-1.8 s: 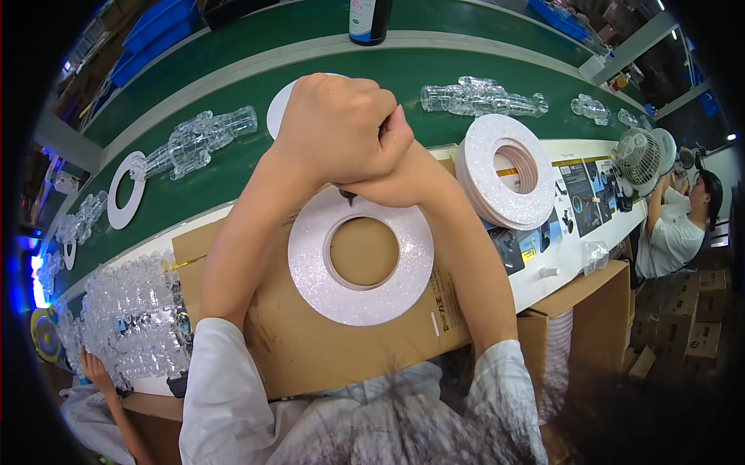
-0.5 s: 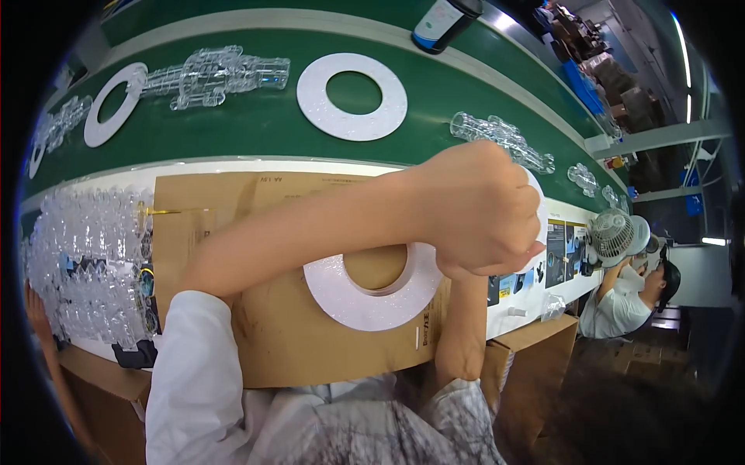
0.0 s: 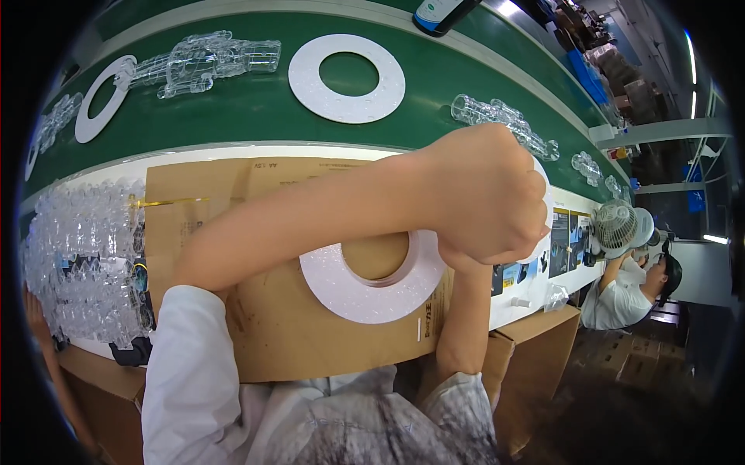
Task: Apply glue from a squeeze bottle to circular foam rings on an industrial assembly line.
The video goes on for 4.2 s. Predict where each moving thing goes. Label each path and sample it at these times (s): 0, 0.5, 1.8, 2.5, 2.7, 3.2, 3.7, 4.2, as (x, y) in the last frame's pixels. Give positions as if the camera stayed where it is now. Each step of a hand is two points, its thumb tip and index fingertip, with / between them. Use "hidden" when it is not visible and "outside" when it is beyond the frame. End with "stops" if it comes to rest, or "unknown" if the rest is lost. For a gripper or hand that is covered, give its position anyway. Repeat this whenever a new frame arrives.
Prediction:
left hand: (517, 224)/(488, 209) (520, 230)/(498, 213) (513, 217)/(489, 209) (531, 198)/(516, 179) (536, 196)/(519, 180) (532, 190)/(511, 172) (522, 186)/(506, 172) (522, 200)/(509, 186)
right hand: (394, 207)/(404, 178) (417, 205)/(436, 172) (431, 224)/(468, 181) (452, 182)/(474, 166) (454, 184)/(480, 167) (436, 186)/(466, 160) (444, 183)/(465, 171) (448, 199)/(464, 192)

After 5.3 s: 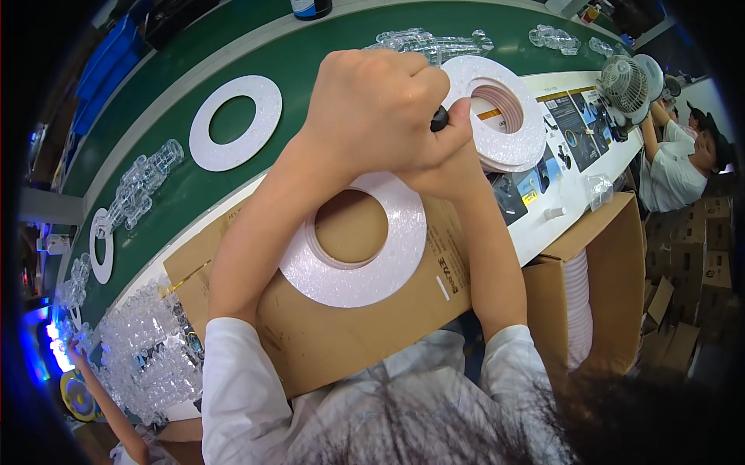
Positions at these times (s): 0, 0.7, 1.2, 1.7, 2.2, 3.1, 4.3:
black glue squeeze bottle: (428, 126) (404, 145) (402, 150) (395, 145) (389, 147) (392, 147) (416, 148)
left hand: (444, 103)/(411, 103) (402, 161)/(359, 137) (416, 173)/(369, 154) (406, 169)/(365, 153) unknown
right hand: (383, 153)/(399, 137) (391, 201)/(380, 162) (392, 204)/(376, 166) (383, 200)/(369, 160) (381, 198)/(370, 164) (384, 198)/(374, 167) (410, 201)/(392, 167)

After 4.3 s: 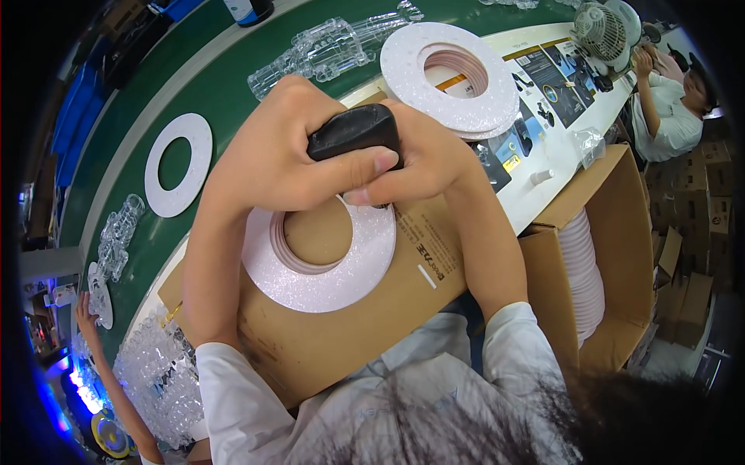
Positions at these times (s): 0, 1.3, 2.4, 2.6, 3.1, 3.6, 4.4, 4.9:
black glue squeeze bottle: (357, 144) (356, 147) (329, 174) (337, 175) (334, 174) (334, 175) (359, 170) (352, 170)
left hand: (371, 162)/(331, 159) (364, 162)/(334, 158) (335, 186)/(291, 178) (338, 188)/(296, 178) (337, 191)/(291, 175) (337, 191)/(292, 176) (354, 180)/(306, 169) (353, 183)/(302, 170)
right hand: (364, 200)/(340, 167) (363, 199)/(340, 165) (321, 225)/(302, 191) (329, 227)/(306, 193) (329, 229)/(308, 199) (328, 229)/(310, 199) (357, 220)/(326, 189) (346, 218)/(330, 193)

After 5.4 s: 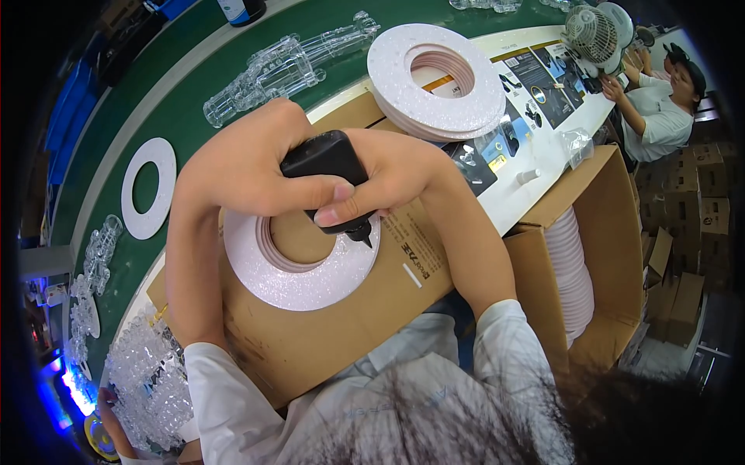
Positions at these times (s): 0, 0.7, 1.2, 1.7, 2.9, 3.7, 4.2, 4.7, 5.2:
black glue squeeze bottle: (332, 179) (362, 161) (374, 139) (372, 135) (357, 143) (348, 128) (355, 119) (349, 121) (342, 123)
white foam ring: (300, 238) (300, 238) (300, 238) (300, 238) (300, 238) (291, 237) (199, 164) (164, 145) (167, 147)
white foam ring: (148, 187) (148, 187) (148, 187) (137, 201) (88, 282) stops
left hand: (330, 192)/(280, 178) (310, 104)/(288, 126) (188, 123)/(168, 103) (186, 149)/(161, 129) (217, 132)/(200, 110) (289, 198)/(279, 166) (179, 141)/(169, 111) (153, 134)/(148, 134) (158, 143)/(144, 139)
right hand: (325, 228)/(313, 200) (354, 195)/(330, 172) (379, 153)/(348, 147) (382, 148)/(345, 144) (359, 155)/(317, 154) (351, 127)/(306, 132) (354, 117)/(306, 125) (342, 117)/(305, 126) (334, 121)/(298, 128)

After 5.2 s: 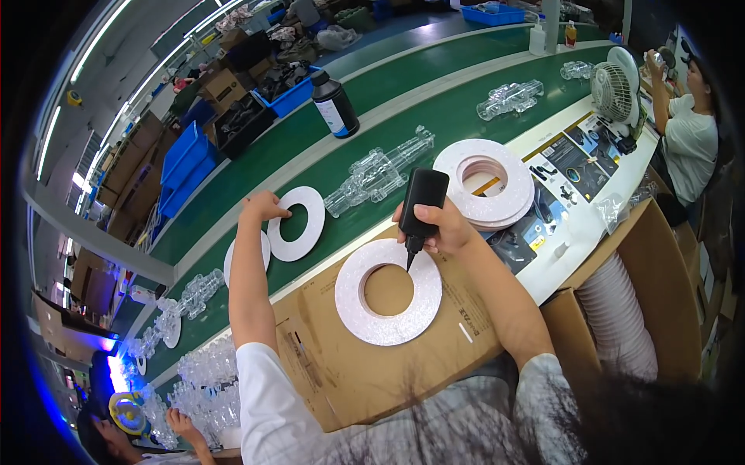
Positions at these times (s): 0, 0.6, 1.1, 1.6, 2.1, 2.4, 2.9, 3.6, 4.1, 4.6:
left hand: (288, 218)/(275, 212) (350, 206)/(348, 196) (412, 200)/(415, 190) (416, 197)/(418, 180) (426, 201)/(419, 194) (426, 199)/(420, 196) (425, 200)/(419, 195) (426, 205)/(422, 198) stops
right hand: (417, 209)/(397, 215) (412, 211)/(397, 216) (409, 211)/(413, 194) (399, 215)/(400, 195) (400, 219)/(399, 205) (402, 218)/(400, 207) (396, 216)/(401, 203) (404, 219)/(405, 208) (407, 216)/(406, 205) (409, 216)/(406, 207)

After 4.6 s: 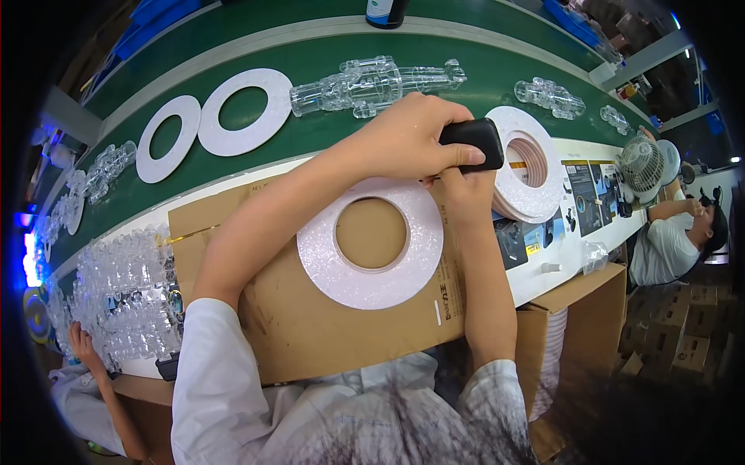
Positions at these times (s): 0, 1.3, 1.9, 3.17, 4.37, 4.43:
black glue squeeze bottle: (460, 149) (437, 95) (409, 113) (386, 125) (384, 142) (384, 142)
left hand: (474, 158)/(462, 147) (477, 114)/(446, 89) (424, 97)/(404, 99) (416, 95)/(395, 98) (418, 111)/(397, 110) (417, 110)/(397, 109)
right hand: (435, 154)/(438, 143) (388, 138)/(399, 111) (354, 140)/(360, 104) (351, 142)/(362, 123) (353, 166)/(357, 137) (353, 166)/(357, 137)

